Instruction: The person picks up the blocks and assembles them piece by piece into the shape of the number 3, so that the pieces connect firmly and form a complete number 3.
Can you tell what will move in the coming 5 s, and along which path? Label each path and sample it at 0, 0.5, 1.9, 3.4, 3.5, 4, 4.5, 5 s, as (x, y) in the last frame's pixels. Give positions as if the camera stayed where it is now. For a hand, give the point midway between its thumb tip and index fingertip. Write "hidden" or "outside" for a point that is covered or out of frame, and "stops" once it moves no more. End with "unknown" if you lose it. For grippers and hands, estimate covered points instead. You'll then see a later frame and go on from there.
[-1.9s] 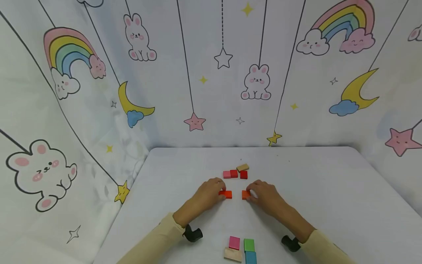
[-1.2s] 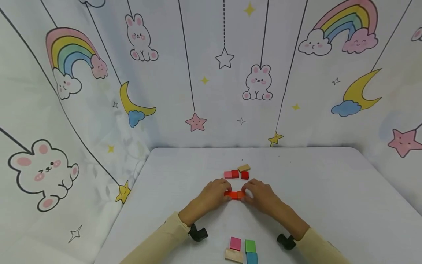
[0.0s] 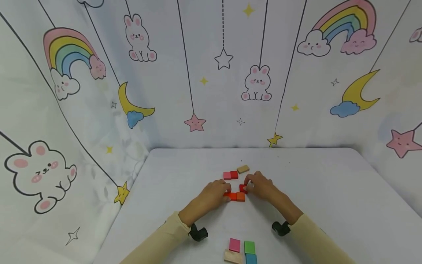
red square block: (234, 175) (234, 175) (240, 177) (243, 181) stops
natural wood rectangular block: (243, 169) (243, 169) (243, 169) (243, 169) (244, 168) (241, 169) (229, 174) (230, 177)
right hand: (247, 189) (247, 189) (243, 178) (246, 177) (248, 172) (245, 169) (234, 175) (235, 178)

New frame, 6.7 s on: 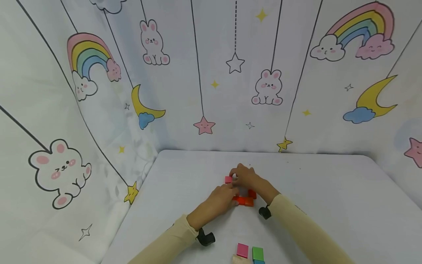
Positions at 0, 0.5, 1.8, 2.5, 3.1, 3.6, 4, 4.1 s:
green square block: (258, 254) (258, 254) (256, 254) (255, 235) (252, 211) stops
right hand: (232, 182) (232, 183) (264, 248) (260, 241) (258, 217) (259, 217) unknown

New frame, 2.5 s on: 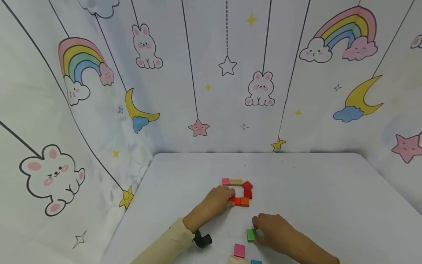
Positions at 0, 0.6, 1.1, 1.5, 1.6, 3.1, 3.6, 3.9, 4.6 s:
green square block: (251, 235) (249, 211) stops
blue square block: (256, 262) (256, 262) (256, 262) (256, 262) hidden (251, 225) (249, 220) stops
natural wood rectangular block: (238, 260) (238, 260) (238, 260) (238, 260) (238, 260) (238, 260) (238, 260) (238, 260) (229, 251)
magenta square block: (239, 251) (239, 251) (239, 251) (239, 251) (239, 251) (239, 251) (239, 251) (239, 251) (227, 239)
right hand: (257, 240) (254, 216) (255, 217) unknown

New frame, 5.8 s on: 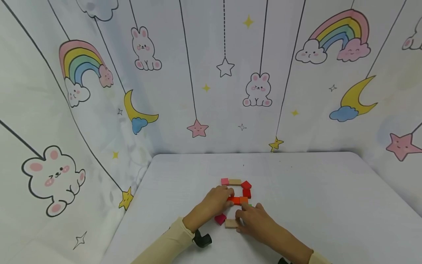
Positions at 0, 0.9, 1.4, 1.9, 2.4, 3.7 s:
right hand: (239, 230) (242, 230) (243, 230) (243, 230) (226, 225) (226, 226)

